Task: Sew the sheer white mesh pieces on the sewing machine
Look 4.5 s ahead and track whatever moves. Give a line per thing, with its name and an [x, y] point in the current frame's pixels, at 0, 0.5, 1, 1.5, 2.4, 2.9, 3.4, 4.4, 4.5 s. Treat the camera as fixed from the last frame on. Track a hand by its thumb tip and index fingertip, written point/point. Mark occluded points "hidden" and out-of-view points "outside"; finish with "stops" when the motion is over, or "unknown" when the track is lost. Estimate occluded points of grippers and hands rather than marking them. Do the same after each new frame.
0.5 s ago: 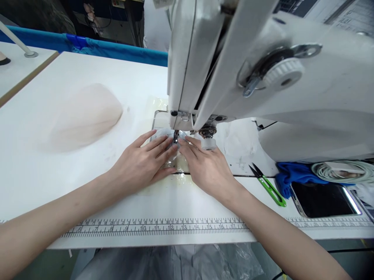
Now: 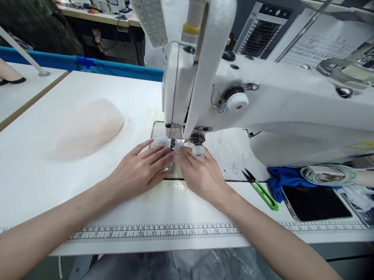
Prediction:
sheer white mesh piece: [171, 154] [170, 155] [170, 153] [170, 151] [170, 150] [163, 150] [156, 167] [166, 200] [162, 199]
left hand: [168, 170]/[173, 156] [163, 170]/[171, 162] [160, 171]/[170, 163] [164, 165]/[171, 157] [164, 160]/[170, 151] [154, 153]/[157, 160] [140, 150]/[140, 161] [158, 233]/[173, 227] [163, 244]/[176, 231]
right hand: [190, 161]/[176, 158] [178, 166]/[173, 164] [179, 169]/[173, 165] [179, 163]/[173, 158] [184, 159]/[175, 154] [182, 166]/[174, 146] [169, 192]/[170, 184] [166, 177]/[157, 174] [170, 174]/[159, 172]

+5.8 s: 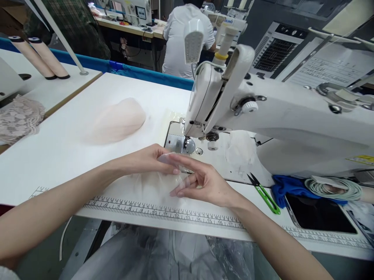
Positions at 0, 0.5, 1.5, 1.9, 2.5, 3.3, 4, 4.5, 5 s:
sheer white mesh piece: [166, 177] [169, 166] [166, 168] [165, 169] [165, 168] [164, 168] [163, 166] [164, 178] [173, 189]
left hand: [180, 173]/[176, 175] [180, 156]/[177, 164] [176, 152]/[172, 158] [176, 153]/[171, 160] [174, 152]/[171, 158] [174, 145]/[172, 155] [173, 148]/[170, 154] [164, 166]/[170, 168] [174, 171]/[174, 172]
right hand: [178, 195]/[168, 156] [175, 183]/[172, 157] [171, 181]/[176, 186] [171, 182]/[174, 185] [173, 177]/[176, 181] [172, 179]/[174, 184] [172, 179]/[173, 183] [188, 157]/[188, 160] [185, 161]/[182, 165]

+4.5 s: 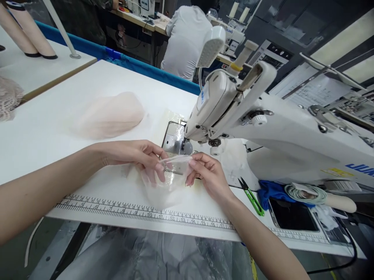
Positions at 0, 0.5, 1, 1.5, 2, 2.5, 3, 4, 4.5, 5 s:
sheer white mesh piece: [165, 180] [174, 192] [173, 192] [173, 192] [175, 192] [172, 185] [165, 185] stops
green thread snips: [252, 198] [252, 198] [252, 198] [252, 198] [252, 198] [252, 198] [252, 198] [200, 177] [193, 174] [194, 174]
left hand: [167, 169]/[171, 170] [176, 173]/[174, 174] [167, 187]/[176, 177] [170, 190]/[168, 189] [169, 191]/[168, 190] [183, 175]/[177, 177] [182, 171]/[176, 178] [181, 168]/[180, 173] stops
right hand: [191, 160]/[190, 162] [188, 164]/[183, 167] [186, 166]/[185, 167] [188, 163]/[185, 166] [189, 162]/[186, 167] [189, 160]/[184, 161] [268, 200]/[261, 190] [194, 178]/[190, 168] [187, 174]/[184, 164] [187, 174]/[185, 165]

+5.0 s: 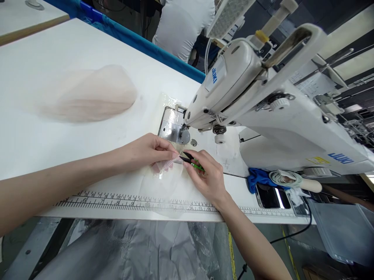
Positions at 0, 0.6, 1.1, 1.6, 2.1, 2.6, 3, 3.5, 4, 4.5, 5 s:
sheer white mesh piece: [164, 173] [163, 173] [163, 173] [165, 177] [162, 187] [164, 197] [169, 190] [169, 189] [172, 185] [173, 185] [177, 206]
green thread snips: [195, 163] [194, 164] [198, 163] [203, 164] [215, 174] [252, 179] [256, 209] [234, 186] [240, 196] [306, 209] [331, 216]
left hand: [182, 154]/[179, 163] [182, 155]/[178, 163] [181, 156]/[178, 164] [184, 164]/[176, 167] [183, 183]/[173, 183] [187, 182]/[175, 178] [188, 184]/[178, 177] [186, 190]/[178, 185] [182, 165]/[177, 161] [183, 174]/[184, 164] [194, 192]/[181, 200]
right hand: [187, 163]/[185, 153] [187, 163]/[184, 153] [182, 162]/[185, 157] [192, 155]/[191, 159] [196, 163]/[198, 168] [227, 165]/[222, 168] [218, 199]/[219, 188] [206, 167]/[205, 176] [208, 175]/[208, 185] [259, 169]/[242, 179] [283, 178]/[270, 187]

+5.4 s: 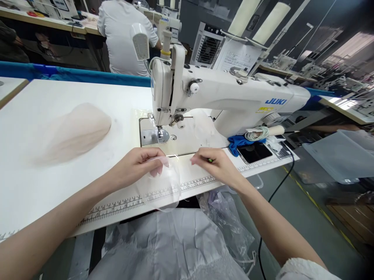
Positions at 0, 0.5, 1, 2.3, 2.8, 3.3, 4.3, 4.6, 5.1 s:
green thread snips: [207, 159] [219, 136] [197, 156] [194, 160] [197, 166] [285, 181] [200, 156] [204, 148] [273, 171]
left hand: [169, 160]/[161, 172] [172, 168]/[164, 180] [170, 162]/[161, 177] [167, 165]/[173, 163] [167, 163]/[174, 160] [165, 164]/[172, 160] [174, 168]/[166, 178] [172, 173]/[164, 181] [170, 167]/[170, 171]
right hand: [192, 158]/[194, 166] [203, 133]/[209, 147] [178, 155]/[180, 162] [170, 160]/[170, 159] [182, 160]/[177, 162] [267, 178]/[272, 185] [179, 161]/[181, 163] [187, 148]/[193, 156] [253, 169]/[256, 168]

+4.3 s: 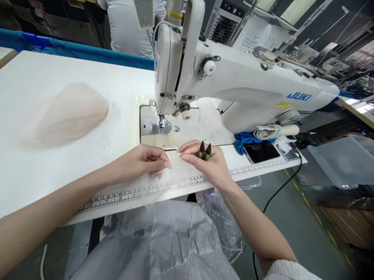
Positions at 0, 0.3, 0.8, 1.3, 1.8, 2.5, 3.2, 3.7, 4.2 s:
sheer white mesh piece: [165, 171] [166, 173] [160, 171] [166, 161] [167, 151] [166, 148] [167, 142] [166, 140] [165, 138]
green thread snips: [205, 152] [210, 143] [281, 173] [229, 147] stops
left hand: [174, 164]/[165, 173] [172, 169]/[163, 176] [170, 162]/[170, 166] [167, 148]/[165, 150] [160, 142]/[159, 146] [158, 140]/[157, 144] [158, 140]/[160, 143] [157, 142]/[165, 144] [158, 144]/[164, 139]
right hand: [181, 156]/[183, 159] [191, 142]/[197, 152] [260, 170]/[263, 169] [231, 148]/[224, 141] [188, 141]/[180, 144] [183, 151]/[172, 143] [185, 130]/[171, 126] [181, 135]/[164, 132] [180, 134]/[166, 132]

